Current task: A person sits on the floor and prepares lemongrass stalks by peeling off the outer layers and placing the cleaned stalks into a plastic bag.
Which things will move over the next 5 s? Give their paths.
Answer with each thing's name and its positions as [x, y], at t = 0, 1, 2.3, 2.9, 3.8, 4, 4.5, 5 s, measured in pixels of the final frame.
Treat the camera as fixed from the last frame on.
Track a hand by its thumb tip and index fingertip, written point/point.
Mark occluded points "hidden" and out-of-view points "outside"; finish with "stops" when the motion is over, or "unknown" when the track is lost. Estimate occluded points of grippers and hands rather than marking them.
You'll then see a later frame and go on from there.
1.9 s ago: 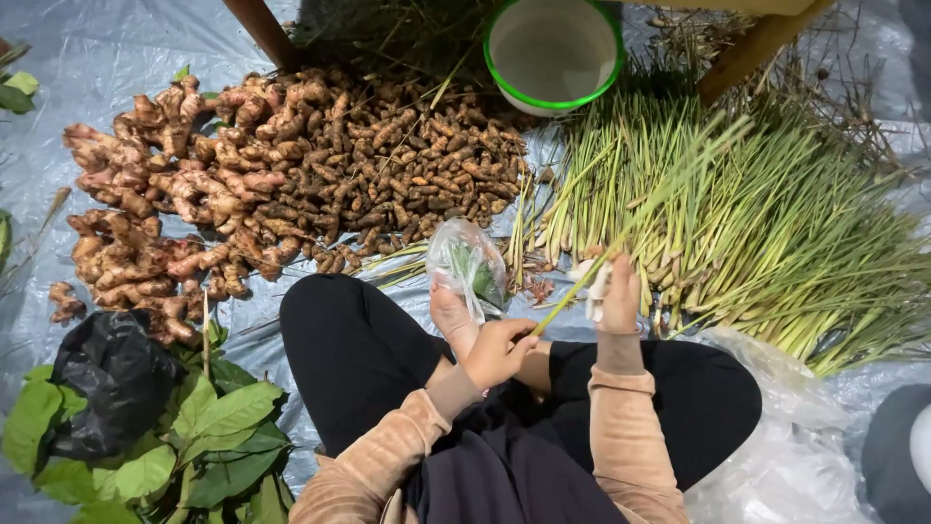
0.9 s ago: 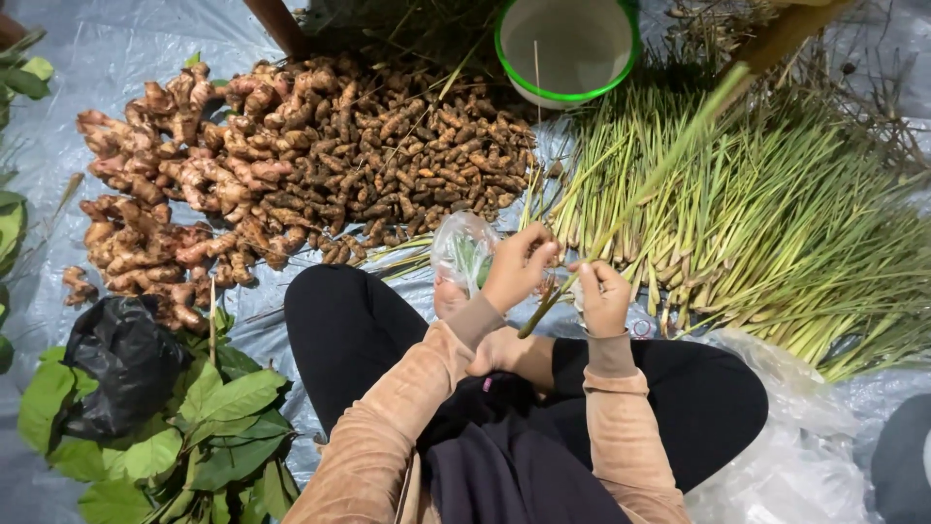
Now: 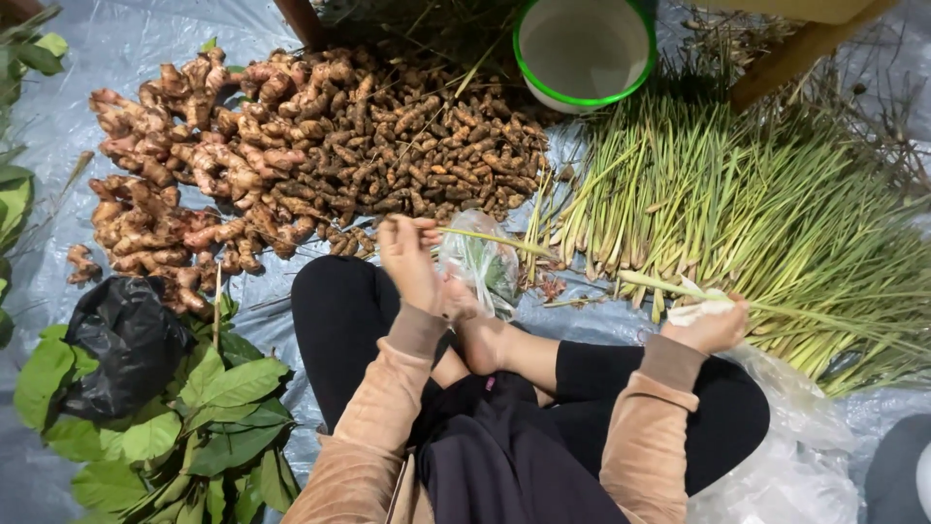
white wiping cloth: [700, 303] [597, 292] [574, 288] [604, 291] [586, 290] [567, 294] [646, 291] [712, 294]
lemongrass stalk: [764, 309] [667, 238] [625, 223] [662, 254] [649, 243] [637, 233] [663, 294] [639, 311]
left hand: [399, 218]/[406, 221] [553, 305]/[556, 324] [543, 320]/[554, 327] [556, 338]/[564, 339] [552, 333]/[561, 333] [552, 328]/[562, 329] [545, 338]/[548, 344] [463, 342]/[468, 346]
right hand: [750, 298]/[735, 295] [626, 268]/[610, 272] [570, 278]/[614, 260] [636, 280]/[613, 263] [625, 278]/[596, 264] [592, 276]/[577, 277] [685, 270]/[678, 275] [752, 286]/[733, 283]

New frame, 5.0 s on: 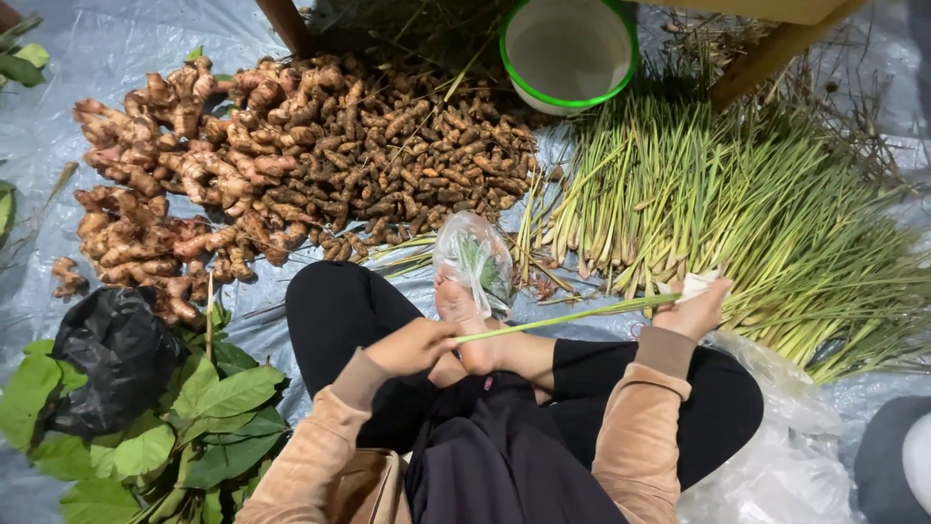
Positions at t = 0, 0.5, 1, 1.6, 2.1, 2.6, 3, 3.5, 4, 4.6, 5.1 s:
white wiping cloth: [694, 288] [581, 278] [583, 282] [572, 286] [543, 300] [541, 305] [538, 348] [529, 330] [534, 305] [581, 283] [590, 287]
lemongrass stalk: [626, 306] [591, 174] [699, 220] [699, 215] [690, 178] [522, 151] [532, 158] [489, 155] [479, 125] outside outside
left hand: [455, 341]/[460, 346] [478, 292]/[493, 290] [529, 321]/[525, 337] [530, 314]/[529, 329] [518, 298]/[525, 301] [543, 278]/[532, 276] [542, 282]/[552, 287] [523, 273]/[531, 275] [511, 269]/[516, 262] [278, 99]/[309, 108] outside
right hand: [731, 278]/[713, 276] [630, 264]/[603, 249] [610, 274]/[594, 269] [609, 271]/[584, 271] [550, 289]/[528, 288] [523, 297]/[527, 291] [569, 292]/[534, 319] [540, 297]/[527, 328] [518, 306]/[518, 290] [587, 273]/[583, 274] unknown

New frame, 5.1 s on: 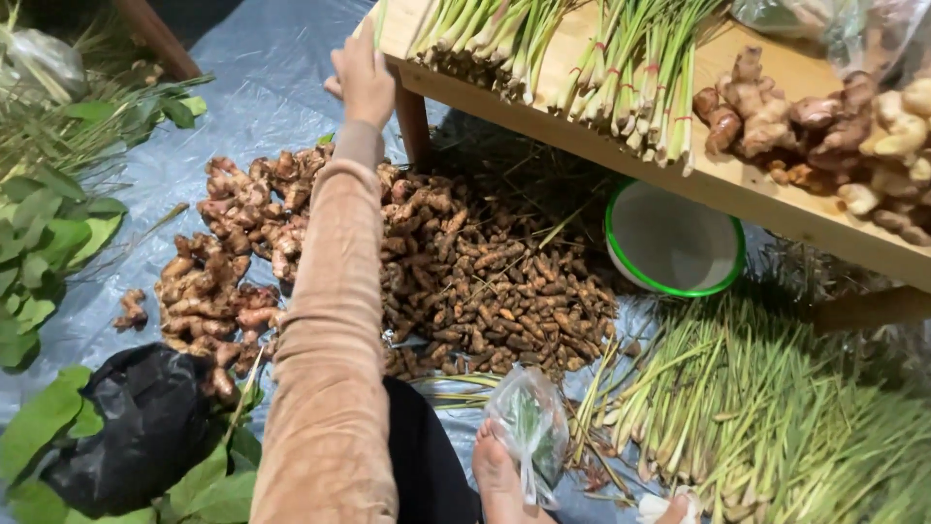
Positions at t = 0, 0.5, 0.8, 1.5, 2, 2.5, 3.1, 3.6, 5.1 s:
white wiping cloth: [652, 509] [657, 508] [661, 498] [710, 486] outside outside outside [725, 484] [630, 481]
lemongrass stalk: [381, 20] [427, 44] [437, 44] hidden hidden hidden hidden hidden hidden
lemongrass stalk: hidden hidden hidden hidden hidden hidden outside [792, 457] [706, 386]
left hand: [375, 52]/[370, 16] [405, 66]/[425, 33] [398, 51]/[369, 16] outside outside outside outside [638, 512]/[661, 506] [625, 497]/[631, 502]

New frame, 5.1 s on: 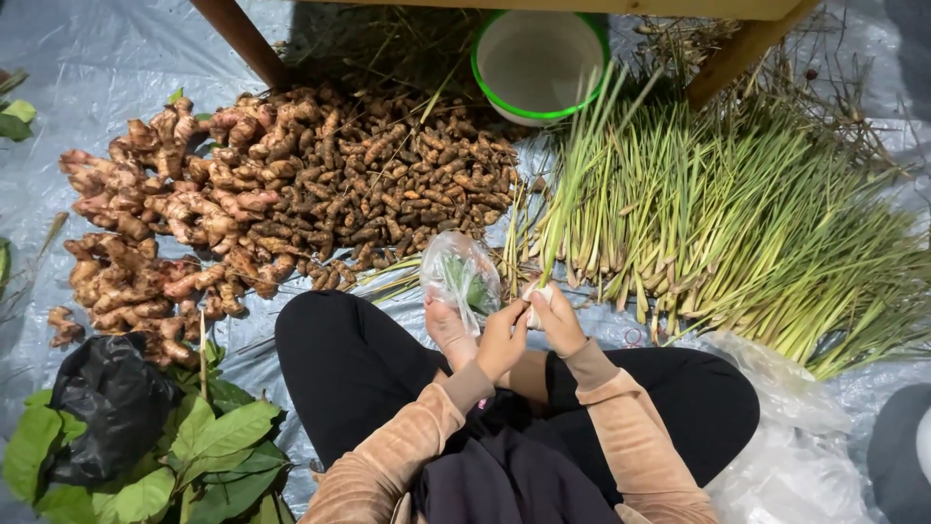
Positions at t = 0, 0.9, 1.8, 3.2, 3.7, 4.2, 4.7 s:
white wiping cloth: [537, 303] [675, 272] [532, 297] [533, 305] [519, 304] [547, 290] [558, 298]
lemongrass stalk: [570, 192] [653, 281] [609, 197] [447, 190] [448, 194] [466, 203] [632, 204]
left hand: [527, 313]/[534, 316] [513, 346]/[513, 342] [521, 313]/[530, 305] [487, 241]/[498, 256] [487, 260]/[506, 272] [493, 256]/[510, 275] [524, 296]/[532, 304]
right hand: [536, 293]/[526, 289] [707, 255]/[693, 255] [544, 281]/[535, 280] [536, 286]/[527, 295] [511, 299]/[509, 319] [585, 263]/[535, 264] [578, 271]/[559, 275]

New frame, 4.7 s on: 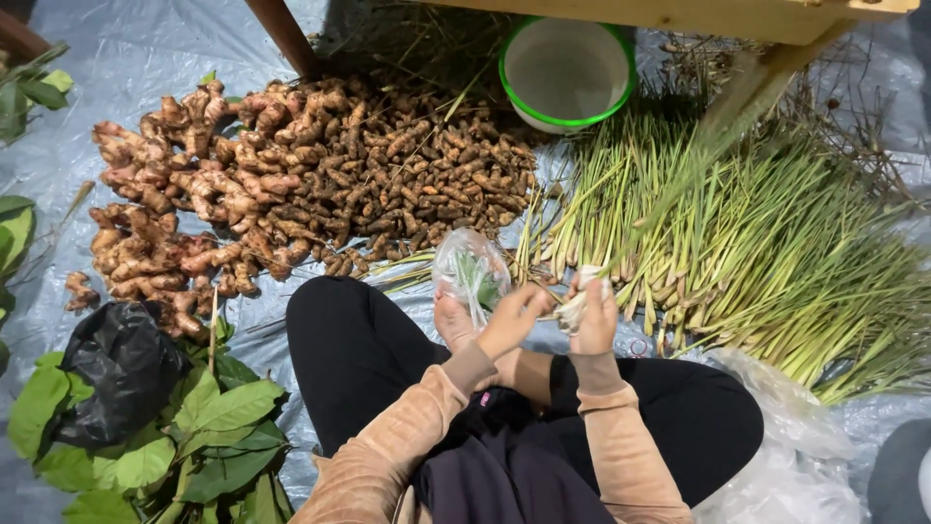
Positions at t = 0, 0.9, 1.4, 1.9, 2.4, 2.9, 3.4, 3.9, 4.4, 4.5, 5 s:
white wiping cloth: [579, 300] [610, 299] [674, 300] [697, 303] [542, 295] [528, 291] [519, 317] [502, 314] [507, 324] [508, 329] [518, 302]
lemongrass stalk: [662, 211] [662, 266] [643, 307] [565, 237] [616, 219] [588, 193] [419, 85] outside outside outside outside
left hand: [544, 296]/[551, 305] [544, 336]/[532, 344] [500, 337]/[492, 348] [472, 307]/[472, 321] [535, 313]/[530, 323] [516, 299]/[514, 318] [402, 233]/[408, 237] outside outside outside [448, 199]/[451, 201]
right hand: [602, 274]/[582, 277] [650, 276]/[620, 279] [717, 284]/[701, 282] [749, 303]/[721, 293] [548, 287]/[537, 294] [542, 285]/[529, 297] [535, 302]/[524, 306] [508, 307]/[505, 302] [513, 319]/[508, 313] [514, 320]/[511, 314] [527, 295]/[525, 292]

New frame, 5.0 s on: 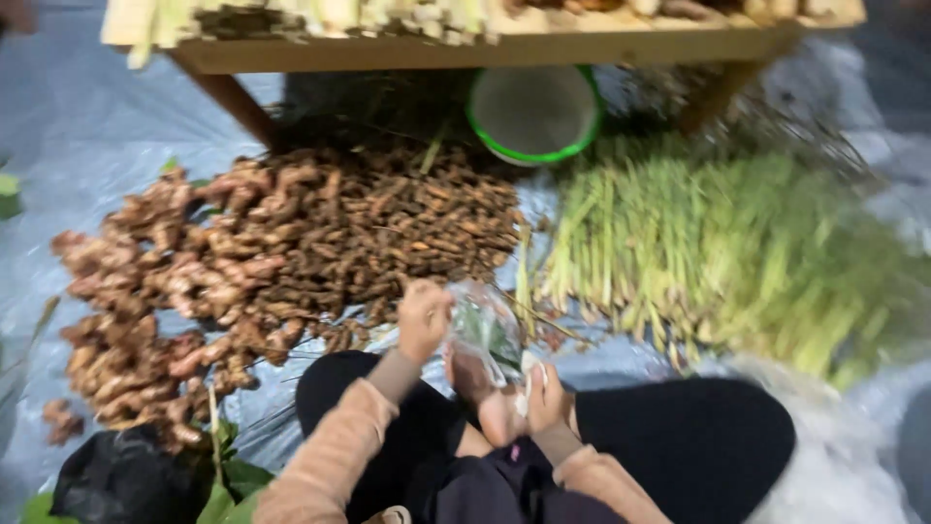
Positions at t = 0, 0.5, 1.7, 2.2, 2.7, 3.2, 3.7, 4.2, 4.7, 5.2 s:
white wiping cloth: [529, 381] [758, 322] [863, 359] [629, 333] [604, 345] [597, 348] [568, 350] [593, 338] [562, 353] [543, 353]
lemongrass stalk: hidden hidden [918, 308] [689, 204] [588, 227] [613, 232] [608, 226] [619, 236] [622, 247] [597, 239]
left hand: [446, 300]/[448, 302] [563, 433]/[570, 419] [577, 426]/[582, 414] [584, 376]/[597, 357] [561, 373]/[571, 369] [571, 380]/[585, 387] [563, 365]/[577, 374] [555, 370]/[564, 383] [553, 378]/[554, 389] [545, 378]/[549, 393]
right hand: [538, 374]/[534, 368] [788, 310]/[790, 300] [869, 349]/[864, 346] [614, 330]/[621, 323] [630, 320]/[600, 307] [625, 324]/[605, 321] [578, 334]/[564, 334] [620, 326]/[592, 306] [598, 339]/[561, 319] [547, 354]/[540, 348]

